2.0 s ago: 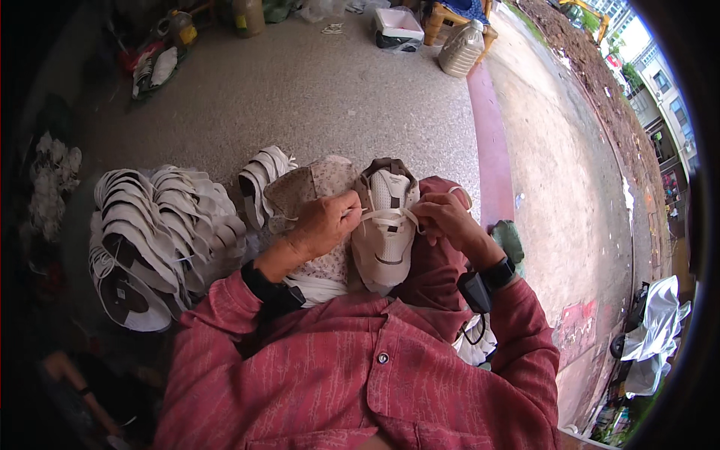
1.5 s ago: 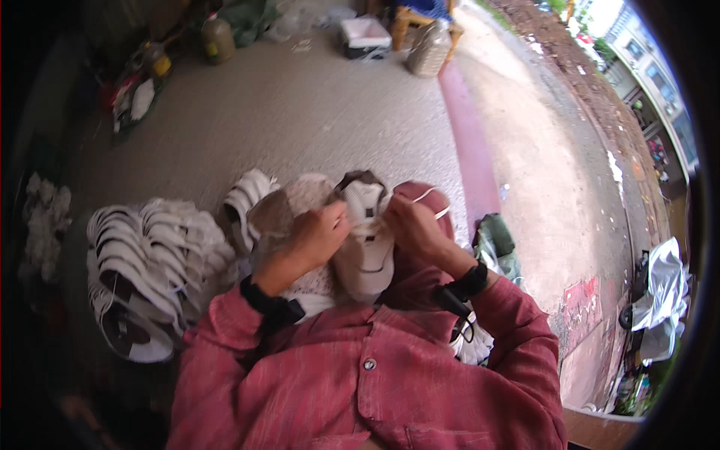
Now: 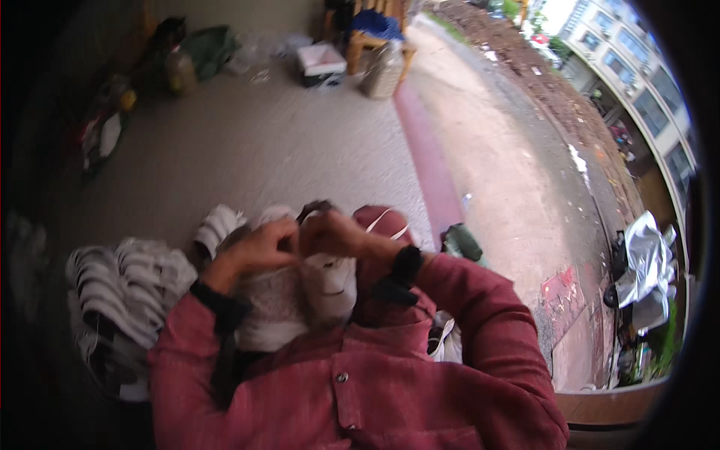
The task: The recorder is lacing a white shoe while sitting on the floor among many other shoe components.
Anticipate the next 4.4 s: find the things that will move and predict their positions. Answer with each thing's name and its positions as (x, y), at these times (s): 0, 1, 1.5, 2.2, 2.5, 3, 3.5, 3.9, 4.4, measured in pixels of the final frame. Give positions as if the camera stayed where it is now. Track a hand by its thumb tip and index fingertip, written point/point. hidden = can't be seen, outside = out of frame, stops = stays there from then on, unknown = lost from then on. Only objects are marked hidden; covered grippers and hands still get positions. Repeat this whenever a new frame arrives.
white shoelace: (332, 256) (352, 232) (338, 246) (343, 253) (342, 251) (302, 234) (344, 226) (368, 222) (349, 224)
left hand: (297, 264)/(292, 250) (328, 257)/(322, 255) (331, 222)/(334, 204) (339, 247)/(342, 242) (338, 244)/(337, 242) (146, 161)/(144, 149) (316, 227)/(321, 216) (335, 239)/(334, 237) (332, 244)/(322, 243)
right hand: (309, 247)/(309, 247) (511, 153)/(516, 162) (356, 233)/(342, 210) (357, 254)/(358, 232) (351, 253)/(352, 232) (346, 230)/(342, 225) (501, 160)/(493, 130) (552, 126)/(547, 112) (486, 149)/(485, 132)

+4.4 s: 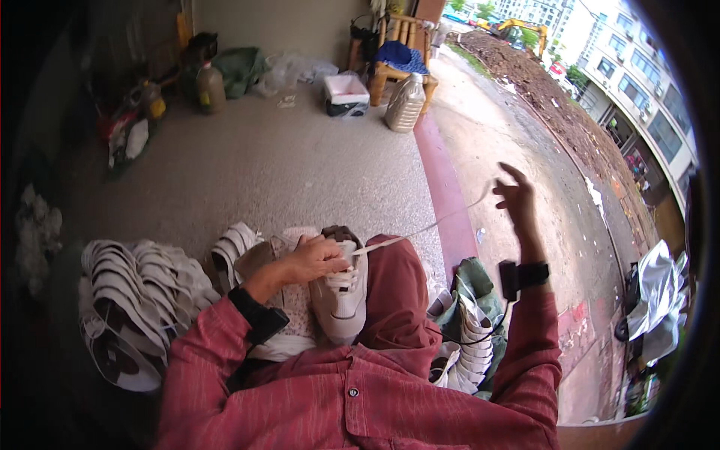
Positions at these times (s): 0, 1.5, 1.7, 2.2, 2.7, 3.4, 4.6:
white shoelace: (362, 251) (354, 250) (354, 250) (354, 250) (354, 250) (354, 250) (320, 256)
left hand: (345, 266)/(335, 265) (331, 249)/(321, 263) (330, 249)/(319, 263) (332, 250)/(322, 264) (333, 253)/(321, 266) (333, 252)/(320, 266) (314, 274)/(293, 296)
right hand: (495, 183)/(494, 167) (557, 444)/(539, 433) (554, 445)/(539, 429) outside/(549, 446) outside/(550, 446) outside/(533, 449) (334, 292)/(332, 273)

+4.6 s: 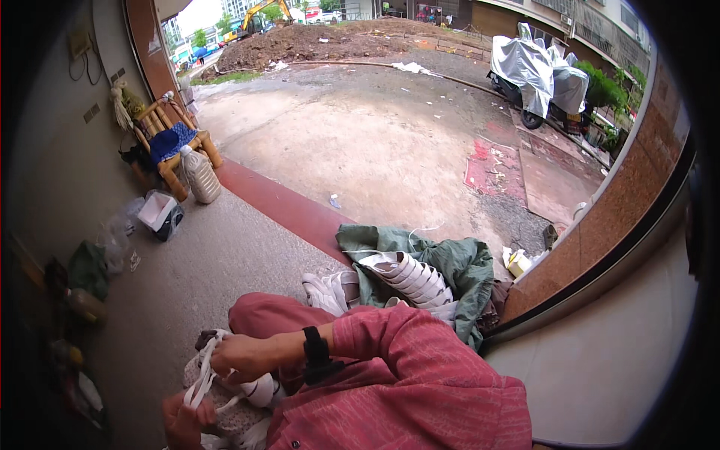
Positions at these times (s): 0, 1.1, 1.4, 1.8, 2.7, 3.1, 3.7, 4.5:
white shoelace: (204, 371) (223, 363) (226, 362) (227, 363) (228, 361) (230, 357) (235, 357) (240, 352)
right hand: (238, 382)/(223, 373) (358, 217)/(347, 223) (347, 245)/(337, 247) (331, 280)/(321, 278) (319, 309)/(320, 320) (280, 332)/(284, 334) (259, 330)/(266, 328) (260, 328)/(263, 326)

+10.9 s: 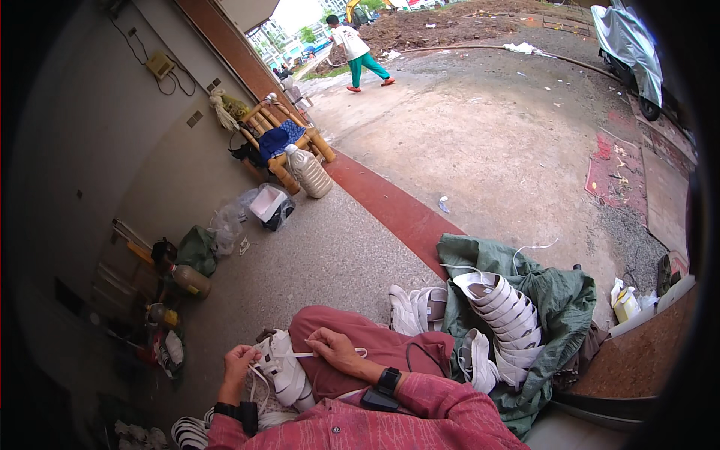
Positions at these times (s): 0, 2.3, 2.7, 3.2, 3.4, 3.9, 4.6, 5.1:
left hand: (253, 350)/(255, 351) (257, 354)/(259, 355) (257, 353)/(258, 355) (262, 353)/(265, 354) (265, 354)/(267, 354) (269, 356)/(270, 356) (272, 356)/(270, 353) (266, 356)/(264, 354)
right hand: (310, 342)/(312, 342) (311, 342)/(313, 342) (311, 342)/(313, 342) (315, 341)/(317, 342) (316, 340)/(319, 341) (305, 333)/(312, 331) (291, 346)/(295, 344) (292, 345)/(293, 343)

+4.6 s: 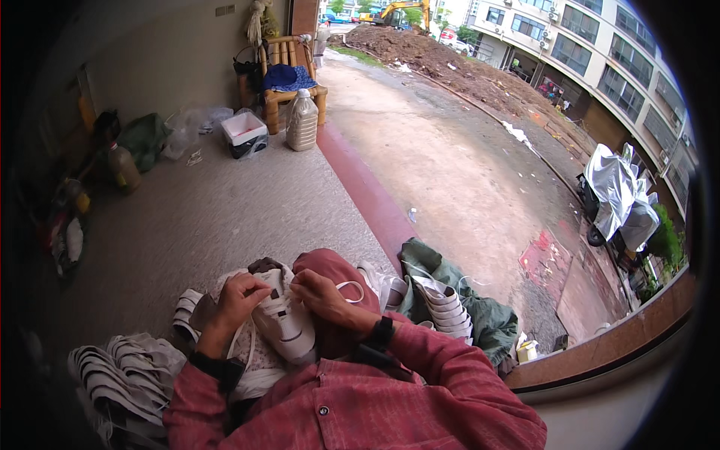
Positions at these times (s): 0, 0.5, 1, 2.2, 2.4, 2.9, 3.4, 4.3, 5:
white shoelace: (281, 303) (279, 299) (278, 305) (281, 305) (280, 304) (279, 303) (280, 306) (278, 304) (316, 281)
left hand: (268, 293)/(265, 290) (262, 291)/(257, 289) (261, 291)/(260, 290) (272, 295)/(270, 295) (269, 295)/(268, 291) (267, 276)/(255, 261) (275, 293)/(274, 265) (270, 287)/(273, 265) (269, 301)/(275, 272)
right hand: (292, 287)/(293, 286) (295, 286)/(296, 285) (302, 289)/(305, 288) (301, 295)/(304, 293) (304, 291)/(305, 291) (305, 273)/(300, 267) (294, 288)/(292, 283) (293, 282)/(292, 285) (423, 221)/(420, 224)

